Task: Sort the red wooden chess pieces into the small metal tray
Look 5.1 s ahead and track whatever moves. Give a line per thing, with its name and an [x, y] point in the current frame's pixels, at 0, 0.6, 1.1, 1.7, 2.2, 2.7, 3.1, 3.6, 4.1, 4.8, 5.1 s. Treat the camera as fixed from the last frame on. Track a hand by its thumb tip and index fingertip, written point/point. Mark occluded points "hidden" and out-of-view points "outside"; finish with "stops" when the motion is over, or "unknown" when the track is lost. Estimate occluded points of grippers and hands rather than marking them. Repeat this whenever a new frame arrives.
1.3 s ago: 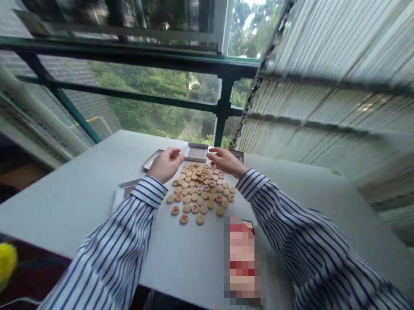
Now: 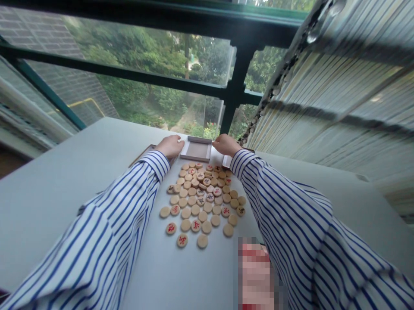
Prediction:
small square grey tray: [197, 149] [198, 149] [198, 145] [200, 135] [211, 137] [232, 148] [252, 168] [266, 181] [287, 194] [292, 203] [289, 203]
left hand: [183, 142]/[180, 138] [186, 146]/[185, 142] [182, 140]/[183, 135] [183, 136]/[183, 128] [192, 141]/[192, 132] [208, 150]/[206, 134] [226, 172]/[223, 149] [234, 183]/[230, 161] [254, 197]/[247, 174] [262, 212]/[255, 184] [261, 214]/[254, 186]
right hand: [214, 144]/[216, 148] [209, 149]/[212, 149] [211, 146]/[212, 148] [217, 138]/[216, 136] [230, 142]/[228, 136] [253, 158]/[251, 146] [275, 175]/[271, 162] [288, 198]/[282, 174] [306, 225]/[303, 189] [311, 234]/[309, 205] [309, 235]/[307, 205]

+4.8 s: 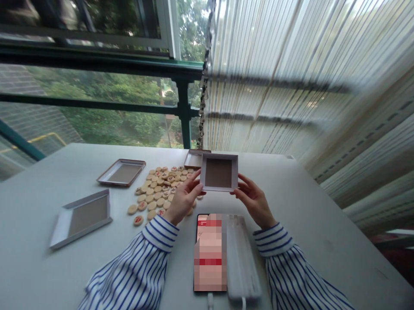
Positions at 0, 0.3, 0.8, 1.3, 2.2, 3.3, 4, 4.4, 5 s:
small square grey tray: [219, 172] [219, 174] [224, 177] [228, 178] [228, 182] [227, 185] stops
left hand: [203, 184]/[201, 169] [204, 187]/[202, 171] [212, 196]/[207, 175] [213, 194]/[211, 178] [216, 195]/[213, 183] [217, 198]/[215, 190] [218, 200]/[216, 194] stops
right hand: [236, 191]/[236, 174] [236, 193]/[236, 175] [239, 198]/[241, 178] [242, 198]/[244, 178] [243, 199]/[242, 184] [242, 201]/[240, 188] [241, 202]/[238, 191] [242, 201]/[240, 191] [244, 201]/[241, 194]

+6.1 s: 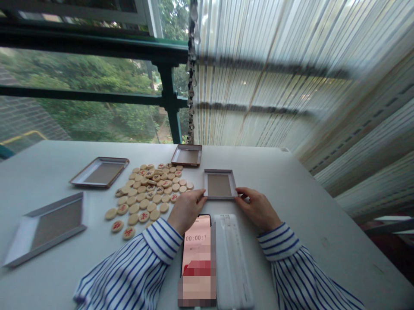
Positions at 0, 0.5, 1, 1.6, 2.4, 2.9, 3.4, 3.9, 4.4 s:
left hand: [206, 197]/[207, 192] [206, 197]/[206, 189] [195, 185]/[194, 180] [155, 177]/[156, 173] [168, 192]/[171, 190] [174, 197]/[177, 191] stops
right hand: [238, 197]/[235, 190] [238, 196]/[236, 187] [240, 192]/[238, 183] [237, 192]/[234, 184] [196, 182]/[192, 179] [194, 190]/[191, 186] stops

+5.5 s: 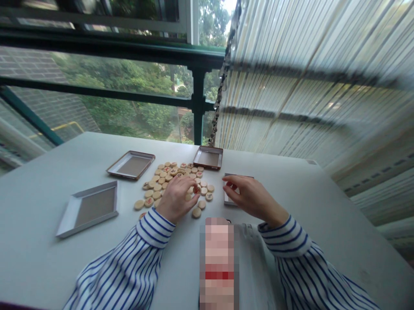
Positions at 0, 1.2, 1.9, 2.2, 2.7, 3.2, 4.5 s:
round wooden chess piece with red character: [196, 189] [229, 184] [231, 190] [231, 189] [241, 186] [242, 193] [241, 191]
left hand: [197, 194]/[198, 188] [228, 189]/[228, 183] [229, 196]/[230, 190] [229, 195]/[231, 189] [240, 191]/[240, 185] [241, 199]/[243, 191] [239, 194]/[239, 190]
right hand: [227, 188]/[221, 181] [260, 195]/[254, 188] [252, 189]/[246, 186] [245, 191]/[239, 187] [257, 189]/[253, 186] [247, 194]/[242, 190] [246, 194]/[241, 190]

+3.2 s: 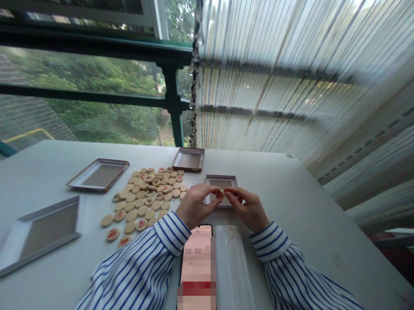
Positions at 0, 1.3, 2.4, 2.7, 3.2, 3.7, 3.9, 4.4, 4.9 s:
round wooden chess piece with red character: [221, 194] [220, 192] [220, 194] [220, 194] [219, 193] [220, 195] [220, 196] [229, 189] [233, 189]
left hand: [220, 200]/[222, 192] [218, 196]/[219, 191] [217, 196]/[222, 192] [217, 196]/[220, 190] [218, 197]/[219, 191] [216, 196]/[219, 192] [216, 196]/[219, 192] [212, 202]/[214, 198] [210, 204]/[211, 205]
right hand: [227, 195]/[222, 191] [225, 195]/[221, 191] [224, 197]/[219, 192] [225, 196]/[219, 192] [224, 197]/[220, 191] [222, 203]/[219, 191] [222, 202]/[219, 193] [232, 195]/[230, 187] [236, 194]/[234, 187]

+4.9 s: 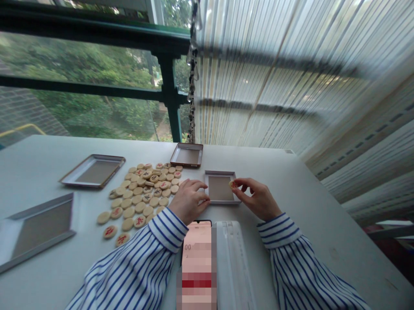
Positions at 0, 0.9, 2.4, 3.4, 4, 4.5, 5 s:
round wooden chess piece with red character: [233, 184] [231, 197] [231, 198] stops
left hand: [209, 200]/[210, 201] [204, 190]/[205, 187] [201, 190]/[205, 186] stops
right hand: [236, 190]/[233, 183] [232, 198]/[231, 195] [231, 199]/[228, 197] stops

